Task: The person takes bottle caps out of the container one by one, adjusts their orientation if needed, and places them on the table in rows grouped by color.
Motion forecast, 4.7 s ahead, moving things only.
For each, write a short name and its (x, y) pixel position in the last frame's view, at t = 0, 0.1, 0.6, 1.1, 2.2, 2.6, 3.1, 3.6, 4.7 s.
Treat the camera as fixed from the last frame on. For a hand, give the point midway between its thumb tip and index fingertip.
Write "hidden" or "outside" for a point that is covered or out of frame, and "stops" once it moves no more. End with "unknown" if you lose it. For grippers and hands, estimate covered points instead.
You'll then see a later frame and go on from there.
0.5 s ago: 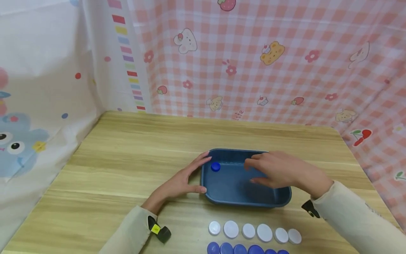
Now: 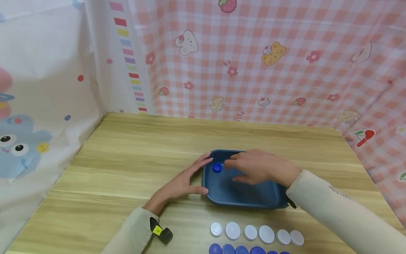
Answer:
small dark blue bottle cap: (217, 168) (217, 168) (217, 168) (217, 170) (224, 173) (232, 170) (254, 174) (276, 192) (304, 243)
right hand: (227, 174) (225, 173) (217, 172) (215, 172) (221, 173) (228, 170) (249, 175) (269, 193) (293, 243)

